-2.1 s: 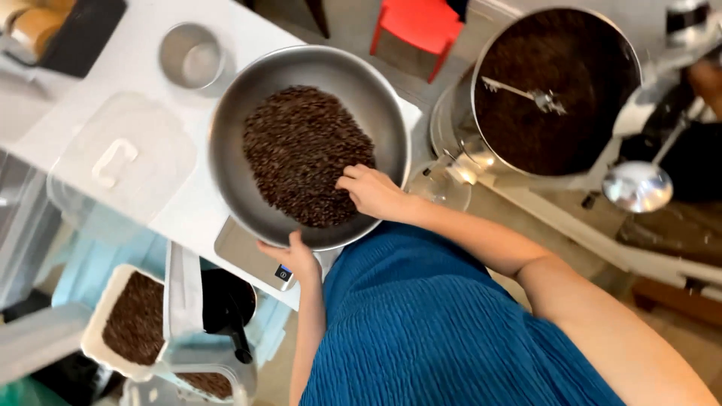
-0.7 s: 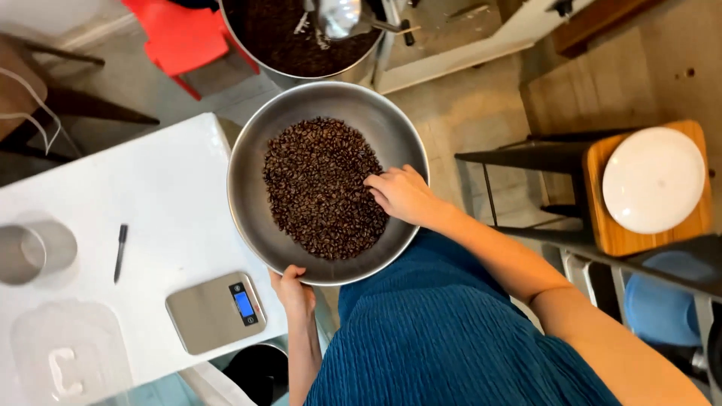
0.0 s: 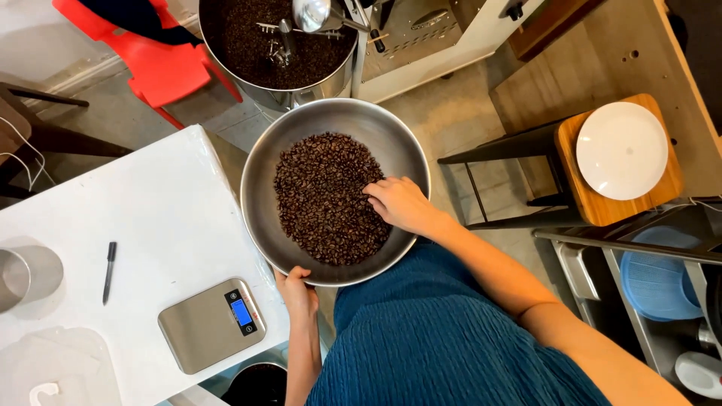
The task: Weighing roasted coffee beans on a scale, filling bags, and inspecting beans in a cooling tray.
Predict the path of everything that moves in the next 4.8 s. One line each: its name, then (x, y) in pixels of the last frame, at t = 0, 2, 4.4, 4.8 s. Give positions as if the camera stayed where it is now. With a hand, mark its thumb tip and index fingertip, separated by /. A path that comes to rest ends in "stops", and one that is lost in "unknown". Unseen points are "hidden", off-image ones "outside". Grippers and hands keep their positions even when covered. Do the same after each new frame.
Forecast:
large steel bowl of roasted coffee beans: (335, 192) (440, 93) (461, 87) (442, 99)
left hand: (307, 272)/(280, 252) (431, 175)/(409, 165) (451, 168)/(430, 157) (430, 180)/(403, 164)
right hand: (369, 200)/(368, 197) outside outside outside

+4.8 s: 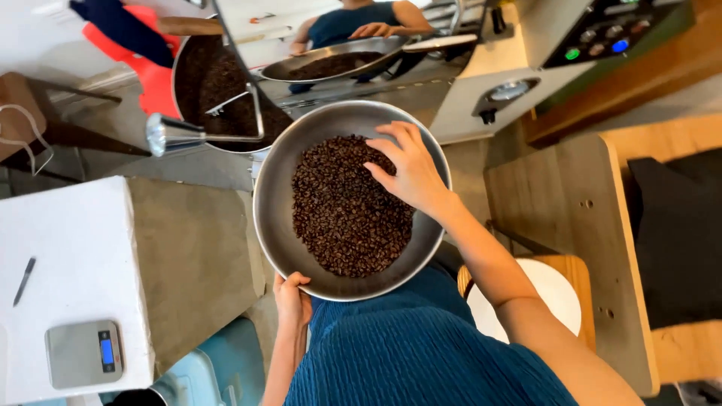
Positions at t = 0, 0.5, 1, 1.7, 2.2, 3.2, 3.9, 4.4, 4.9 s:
large steel bowl of roasted coffee beans: (352, 201) (395, 194) (415, 197) (389, 214) (361, 217) (385, 200) stops
left hand: (307, 281)/(290, 257) (335, 257)/(325, 234) (347, 246)/(342, 232) (337, 278)/(329, 258) (322, 289)/(311, 268) (330, 266)/(320, 255) stops
right hand: (367, 163)/(367, 143) (486, 143)/(497, 128) (560, 68)/(591, 45) (594, 49)/(619, 38) (595, 53)/(614, 41) (570, 59)/(591, 46) stops

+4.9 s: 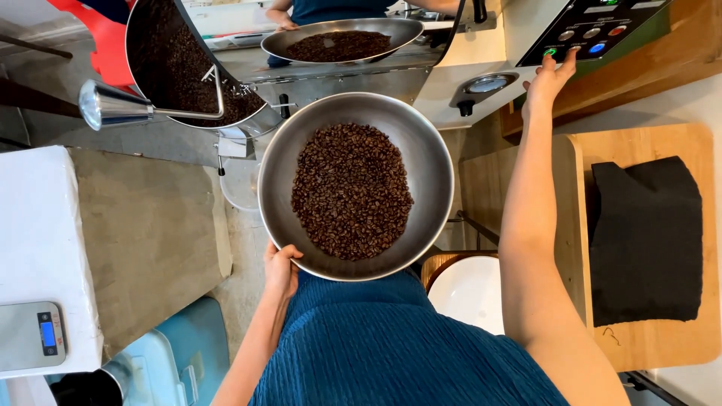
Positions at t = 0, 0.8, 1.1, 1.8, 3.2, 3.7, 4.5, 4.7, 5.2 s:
large steel bowl of roasted coffee beans: (355, 186) (356, 186) (357, 186) (356, 193) (35, 243) outside outside stops
small handful of roasted coffee beans: hidden hidden hidden hidden hidden hidden (233, 111) (224, 91) (242, 95)
left hand: (299, 255)/(289, 241) (300, 255)/(290, 243) (300, 255)/(290, 244) (305, 261)/(292, 237) (52, 322)/(35, 331) outside (131, 257)/(135, 252) (142, 255)/(147, 250) (153, 256)/(157, 249)
right hand: (554, 58)/(576, 46) (554, 58)/(576, 46) (555, 57)/(578, 45) (433, 150)/(425, 162) (110, 168)/(118, 160) (219, 113)/(230, 101) (221, 97)/(226, 103) (221, 71)/(221, 81) (238, 72)/(237, 82)

